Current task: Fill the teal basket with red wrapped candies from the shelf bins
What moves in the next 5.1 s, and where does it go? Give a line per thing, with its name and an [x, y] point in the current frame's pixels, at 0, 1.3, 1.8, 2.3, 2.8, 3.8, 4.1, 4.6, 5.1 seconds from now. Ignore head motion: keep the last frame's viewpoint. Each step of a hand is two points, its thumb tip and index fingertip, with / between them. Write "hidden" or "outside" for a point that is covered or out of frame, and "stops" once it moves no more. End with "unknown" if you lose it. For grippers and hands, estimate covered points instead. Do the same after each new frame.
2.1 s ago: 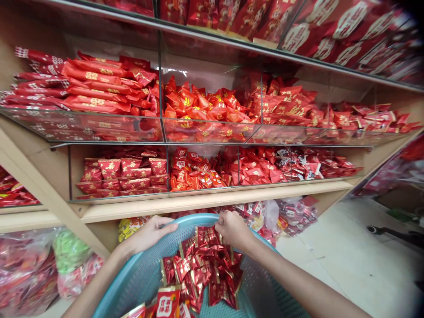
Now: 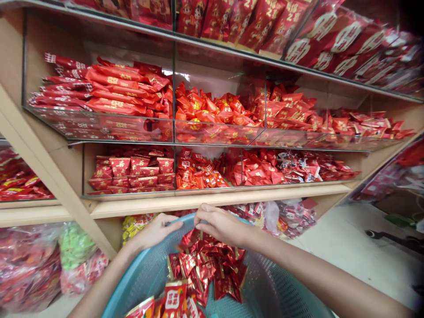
teal plastic basket: [213, 273] [213, 267] [212, 269] [215, 267] [214, 268] [211, 267] [212, 265] [216, 261] [212, 256]
red candy packet with gold edges: hidden hidden hidden hidden [207, 203] [200, 232] stops
right hand: [199, 227]/[198, 230] [206, 183]/[207, 188] [224, 162]/[221, 159] unknown

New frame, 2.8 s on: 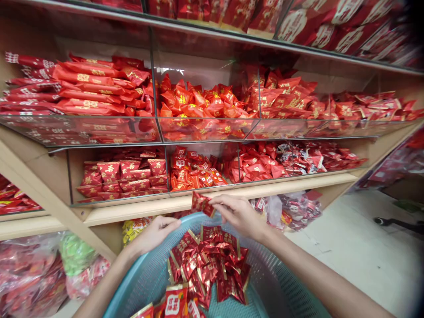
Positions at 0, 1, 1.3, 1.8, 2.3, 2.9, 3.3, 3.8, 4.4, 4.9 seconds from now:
teal plastic basket: [213, 272] [209, 272] [210, 269] [215, 264] [210, 259] [215, 269] [214, 274] [215, 276] [214, 274] [211, 268]
red candy packet with gold edges: [203, 204] [198, 233] stops
red candy packet with gold edges: hidden hidden hidden hidden hidden [224, 176] [223, 226] [228, 237] stops
right hand: [219, 202]/[212, 200] [206, 227]/[205, 226] [210, 215]/[212, 217] [220, 159]/[217, 158] [218, 157]/[216, 157] [234, 174]/[237, 179] [234, 226]/[241, 231] [241, 240]/[242, 244] [243, 220]/[247, 233] [217, 164]/[215, 164]

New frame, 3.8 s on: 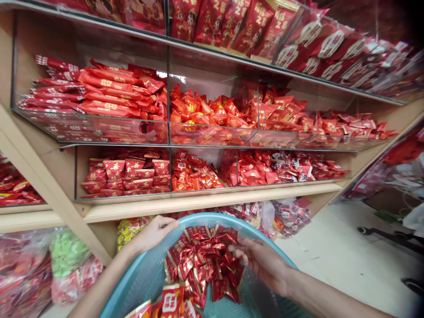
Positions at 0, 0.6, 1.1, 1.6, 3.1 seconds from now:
teal plastic basket: [212, 273] [212, 271] [209, 265] [209, 264] [208, 277]
right hand: [237, 239]/[238, 243] [240, 220]/[243, 232] [216, 168]/[214, 168] unknown

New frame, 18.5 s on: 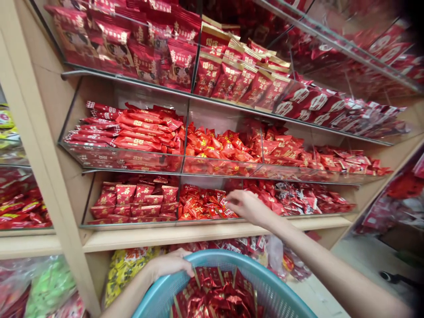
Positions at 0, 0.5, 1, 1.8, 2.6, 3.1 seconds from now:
orange-red candy with white label: [228, 212] [228, 212] [223, 200] [216, 192] hidden hidden
right hand: [229, 203]/[229, 205] [227, 191]/[225, 193] [227, 211]/[232, 210] [219, 193]/[218, 188] [189, 194]/[189, 198] [188, 183]/[186, 190]

